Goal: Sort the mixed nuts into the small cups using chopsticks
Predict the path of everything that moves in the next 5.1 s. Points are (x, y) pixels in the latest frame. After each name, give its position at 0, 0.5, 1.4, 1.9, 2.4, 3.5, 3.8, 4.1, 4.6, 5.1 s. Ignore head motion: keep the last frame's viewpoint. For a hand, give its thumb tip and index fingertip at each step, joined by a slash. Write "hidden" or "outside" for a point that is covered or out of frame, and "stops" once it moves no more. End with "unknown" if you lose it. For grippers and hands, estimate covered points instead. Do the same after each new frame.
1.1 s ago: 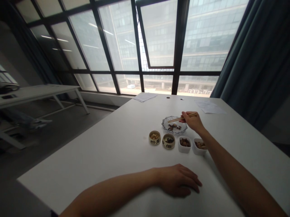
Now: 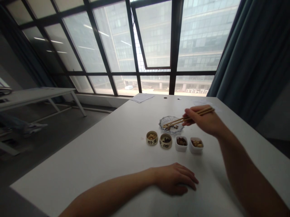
pair of wooden chopsticks: (188, 118) (183, 113) (181, 119) (182, 119) (182, 118) (175, 118) (173, 120) (183, 116) (181, 119) (180, 119)
right hand: (181, 112)/(182, 118) (179, 106)/(180, 113) (177, 113)/(181, 118) (179, 113)/(181, 117) (178, 112)/(181, 117) (173, 112)/(173, 117) (171, 111)/(171, 118) (179, 109)/(181, 115) (178, 113)/(180, 119) (177, 115)/(180, 120)

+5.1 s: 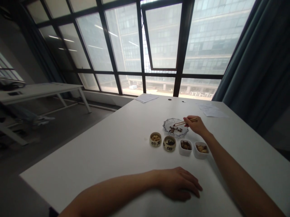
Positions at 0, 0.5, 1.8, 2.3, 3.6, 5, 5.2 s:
pair of wooden chopsticks: (185, 122) (186, 123) (209, 124) (184, 123) (192, 128) (183, 124) (184, 123)
right hand: (182, 118)/(185, 123) (183, 117)/(185, 124) (202, 112)/(206, 121) (181, 117)/(183, 122) (185, 117)/(189, 126) (180, 118)/(181, 124) (180, 118)/(182, 123)

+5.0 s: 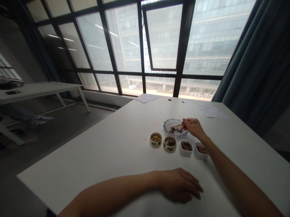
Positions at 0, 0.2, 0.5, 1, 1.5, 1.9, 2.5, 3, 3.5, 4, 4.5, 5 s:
pair of wooden chopsticks: (184, 124) (185, 124) (190, 120) (192, 129) (189, 122) (185, 126) (190, 120) (207, 125) (193, 122) (190, 123) (192, 121) (188, 128)
right hand: (180, 119)/(182, 124) (181, 118)/(183, 124) (187, 114)/(188, 119) (187, 122)/(190, 128) (187, 114)/(188, 120) (181, 118)/(183, 124) (189, 110)/(189, 118) (200, 114)/(202, 122) (189, 114)/(191, 120) (186, 116)/(187, 122) (188, 113)/(189, 120) (180, 120)/(182, 128)

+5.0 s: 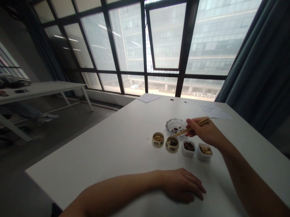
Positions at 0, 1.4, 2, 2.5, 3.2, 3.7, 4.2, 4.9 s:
pair of wooden chopsticks: (191, 128) (187, 125) (193, 125) (193, 121) (191, 123) (194, 125) (200, 123) (193, 122)
right hand: (183, 120)/(185, 128) (184, 117)/(186, 123) (189, 115)/(191, 122) (189, 113)/(191, 119) (188, 116)/(189, 122) (191, 114)/(193, 122) (199, 113)/(200, 121) (190, 117)/(192, 122)

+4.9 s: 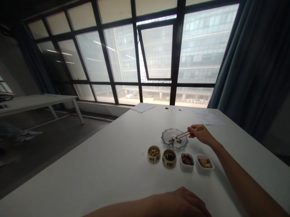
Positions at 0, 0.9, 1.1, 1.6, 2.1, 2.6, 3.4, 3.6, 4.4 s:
pair of wooden chopsticks: (189, 133) (191, 133) (192, 132) (196, 130) (194, 133) (205, 128) (196, 131) (192, 132) (193, 133)
right hand: (186, 128)/(188, 133) (187, 126)/(190, 131) (190, 123)/(191, 131) (192, 122)/(195, 129) (189, 124)/(192, 131) (202, 117)/(204, 125) (191, 123)/(193, 129) (189, 125)/(191, 131) (191, 124)/(192, 131)

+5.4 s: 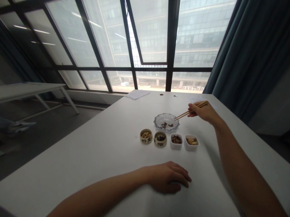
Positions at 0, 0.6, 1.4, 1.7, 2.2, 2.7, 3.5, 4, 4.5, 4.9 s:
pair of wooden chopsticks: (191, 112) (185, 116) (190, 111) (198, 116) (189, 110) (178, 117) (177, 118) (187, 113) (176, 118) (180, 116)
small dark brown nut: hidden (172, 126) (171, 121) (176, 134) hidden hidden hidden hidden hidden hidden
right hand: (186, 104)/(189, 110) (181, 108)/(184, 114) (190, 100)/(189, 109) (194, 101)/(196, 112) (188, 100)/(187, 109) (174, 109)/(175, 116) (173, 109)/(175, 116) (183, 105)/(185, 111) (172, 111)/(174, 118) (177, 106)/(178, 114)

